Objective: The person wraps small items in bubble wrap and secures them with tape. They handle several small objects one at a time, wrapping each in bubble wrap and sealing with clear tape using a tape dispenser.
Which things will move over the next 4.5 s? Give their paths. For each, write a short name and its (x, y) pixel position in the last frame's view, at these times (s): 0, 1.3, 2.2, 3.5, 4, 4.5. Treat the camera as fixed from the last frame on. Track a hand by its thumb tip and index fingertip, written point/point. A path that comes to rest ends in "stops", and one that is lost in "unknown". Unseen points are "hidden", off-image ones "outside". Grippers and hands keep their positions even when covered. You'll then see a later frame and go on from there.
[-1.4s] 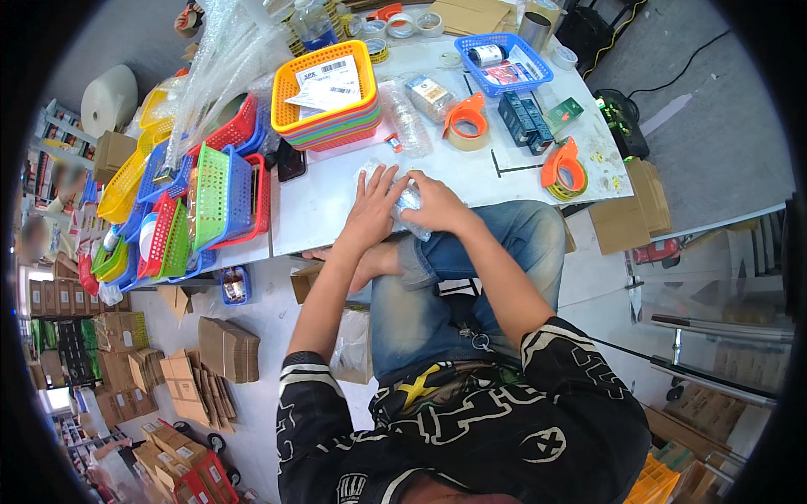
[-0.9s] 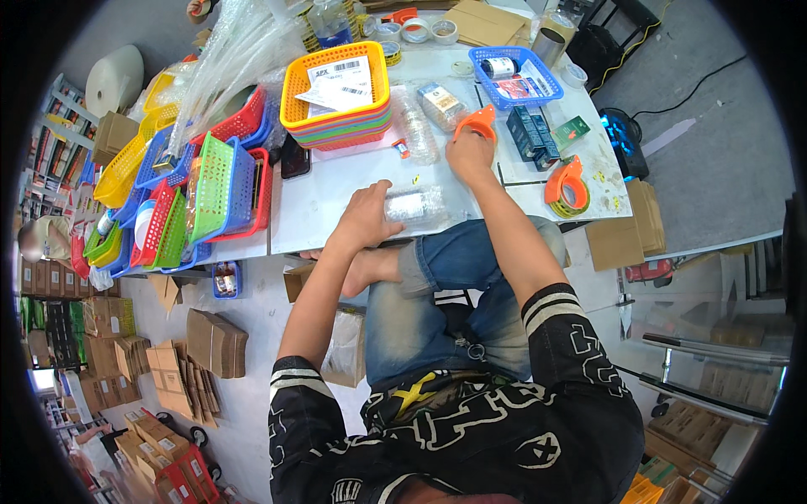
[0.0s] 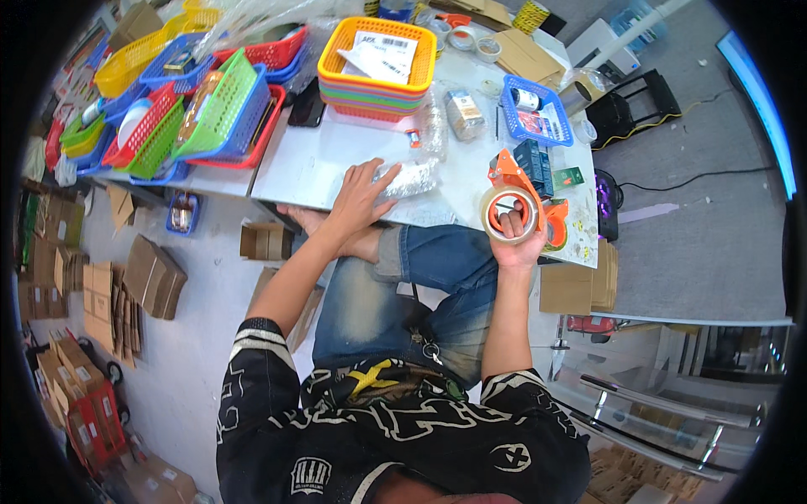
bubble-wrapped bottle: (407, 180) (399, 169) (404, 176) (406, 196) (397, 199) (391, 207)
orange dispenser with clear tape: (509, 204) (415, 205) (425, 228) (494, 196) stops
left hand: (391, 201)/(399, 163) (383, 192)/(383, 157) (388, 197)/(382, 161) (401, 213)/(397, 184) (394, 206)/(398, 180) (388, 219)/(394, 190)
right hand: (542, 207)/(522, 207) (423, 211)/(424, 182) (436, 201)/(427, 194) (424, 206)/(427, 187) (408, 210)/(411, 189) (399, 204)/(399, 193)

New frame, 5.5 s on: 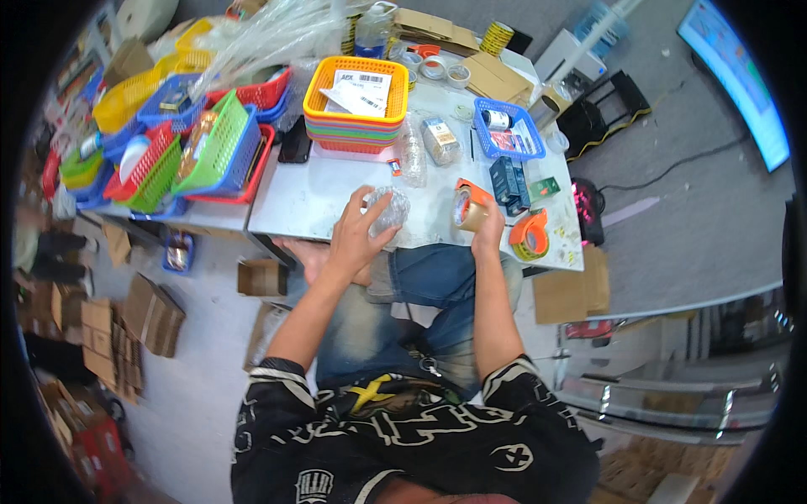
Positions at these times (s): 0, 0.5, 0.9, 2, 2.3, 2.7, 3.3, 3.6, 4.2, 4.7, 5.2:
bubble-wrapped bottle: (388, 209) (398, 212) (402, 219) (403, 222) (403, 223) (402, 219) (397, 213) (398, 216) (393, 219) (385, 225) (390, 227)
orange dispenser with clear tape: (470, 205) (470, 199) (430, 188) (411, 206) (412, 217) (415, 235) (410, 260) (398, 268) (420, 270) (423, 265) (444, 282)
left hand: (396, 230)/(390, 196) (403, 234)/(400, 201) (406, 243)/(407, 207) (405, 245)/(406, 215) (404, 246)/(405, 215) (405, 241)/(406, 212) (397, 235)/(388, 203) (389, 233)/(386, 192) (392, 233)/(401, 198) (401, 209)/(403, 210) (407, 206)/(402, 208)
right hand: (490, 197)/(478, 195) (513, 196)/(490, 192) (474, 162)/(457, 170) (446, 165)/(424, 167) (454, 178)/(430, 174) (462, 202)/(433, 189) (451, 234)/(431, 212) (423, 265)/(414, 234) (422, 273)/(417, 242) (409, 271)/(407, 240) (425, 285)/(423, 255)

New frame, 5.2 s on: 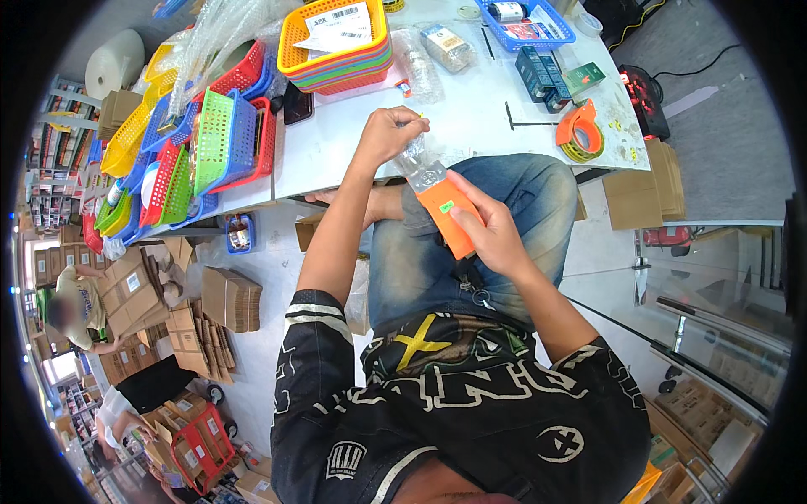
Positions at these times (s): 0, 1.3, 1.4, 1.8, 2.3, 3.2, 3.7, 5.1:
bubble-wrapped bottle: (414, 151) (370, 148) (371, 141) (421, 139) (421, 139) (422, 152) (413, 159) (406, 156)
orange dispenser with clear tape: (448, 212) (491, 116) stops
left hand: (425, 124)/(422, 128) (380, 161)/(352, 134) (380, 157)/(351, 132) (426, 178)/(389, 133) (423, 161)/(400, 124) (429, 174)/(406, 136) (416, 181)/(408, 153) (409, 154)/(402, 135)
right hand: (455, 211)/(450, 176) (462, 129)/(481, 98) (441, 158)/(444, 152) (423, 160)/(429, 117) (428, 128)/(442, 113) (432, 145)/(435, 120) (431, 165)/(425, 140) (414, 136)/(418, 132)

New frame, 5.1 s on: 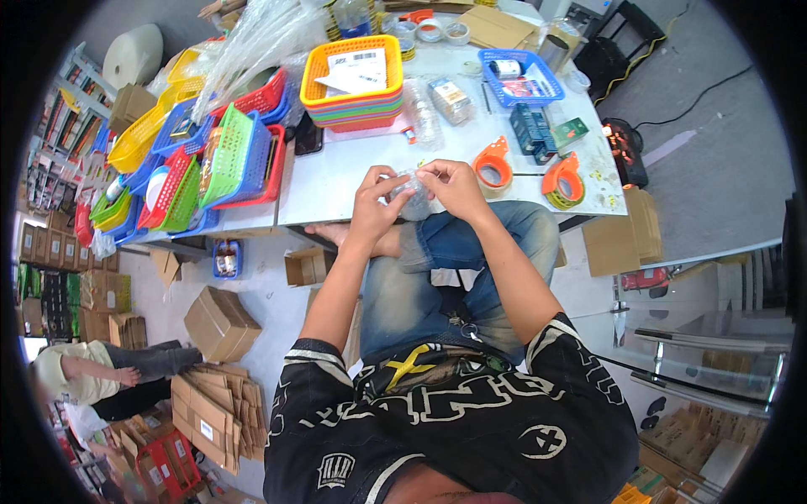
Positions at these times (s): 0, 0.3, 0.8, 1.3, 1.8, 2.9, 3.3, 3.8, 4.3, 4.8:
bubble-wrapped bottle: (411, 197) (414, 193) (421, 196) (426, 194) (432, 194) (434, 189) (427, 192) (422, 185) (415, 180) (410, 182)
orange dispenser with clear tape: (492, 169) (491, 164) (497, 165) (501, 161) (448, 157) (457, 180) (470, 199) (451, 230) (439, 229) (432, 233)
left hand: (415, 194)/(410, 177) (420, 190)/(415, 178) (426, 206)/(423, 187) (432, 198)/(428, 187) (441, 202)/(438, 190) (441, 197)/(438, 187) (435, 192)/(424, 177) (418, 204)/(422, 171) (404, 201)/(412, 168) (428, 177)/(420, 169)
right hand: (420, 178)/(424, 175) (465, 175)/(487, 171) (507, 159)/(499, 160) (548, 155)/(525, 149) (479, 117)/(458, 119) (490, 134)/(462, 132) (512, 155)/(478, 143) (486, 209)/(459, 188) (465, 227)/(445, 201) (444, 241)/(442, 205)

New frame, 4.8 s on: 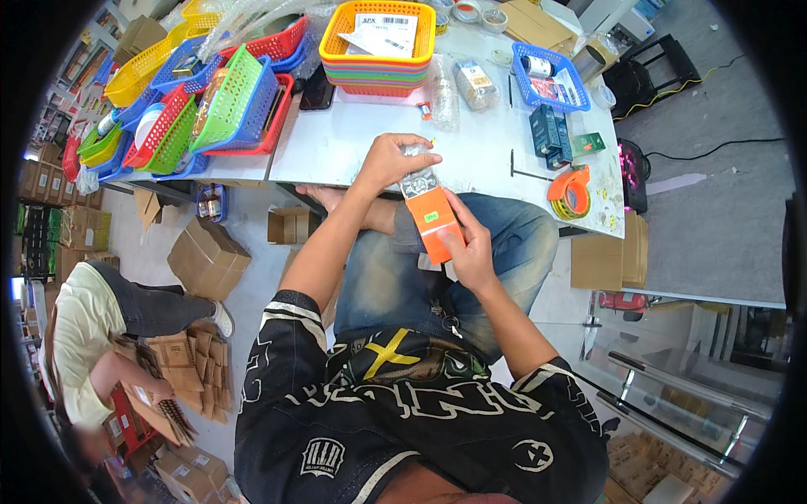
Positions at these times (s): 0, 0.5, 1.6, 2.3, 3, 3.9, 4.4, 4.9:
bubble-wrapped bottle: (416, 160) (419, 169) (402, 161) (486, 81) (469, 83) stops
orange dispenser with clear tape: (432, 219) (443, 226) (487, 160) (486, 165) (486, 165) (486, 165) (486, 165) (494, 149)
bubble wrap sheet: hidden hidden hidden hidden hidden (291, 13) (336, 154) (350, 163)
left hand: (436, 158)/(428, 149) (443, 157)/(431, 148) (413, 165)/(390, 129) (384, 158)/(374, 136) (359, 146)/(356, 136) (265, 71)/(279, 61) (376, 178)/(368, 165) (374, 173)/(371, 163)
right hand: (442, 229)/(446, 191) (445, 229)/(452, 198) (465, 180)/(475, 144) (472, 98)/(509, 88) (392, 182)/(397, 170) (410, 156)/(407, 159) (396, 210)/(397, 195) (481, 166)/(484, 158)

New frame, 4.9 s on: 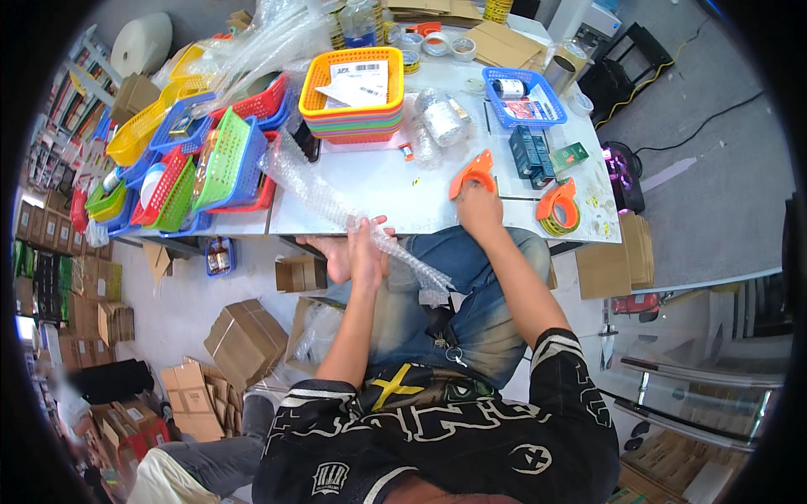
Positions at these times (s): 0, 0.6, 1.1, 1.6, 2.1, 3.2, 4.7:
orange dispenser with clear tape: (474, 179) (479, 157) stops
bubble wrap sheet: (340, 212) (357, 199) (395, 235) (407, 192) (405, 199) (436, 198) (431, 198)
dark blue product boxes: (531, 155) (531, 155) (531, 155) (531, 155) (531, 155) (565, 123) (366, 191)
left hand: (362, 220)/(361, 210) (372, 227)/(362, 218) (373, 233)/(359, 219) (371, 214)/(367, 196) (362, 212)/(362, 192) (342, 179)/(327, 168) (339, 184)/(329, 176)
right hand: (466, 197)/(467, 189) (401, 235)/(401, 225) (420, 216)/(409, 208) (429, 182)/(431, 175) (434, 235)/(431, 221) (558, 125)/(587, 113) (369, 190)/(380, 182)

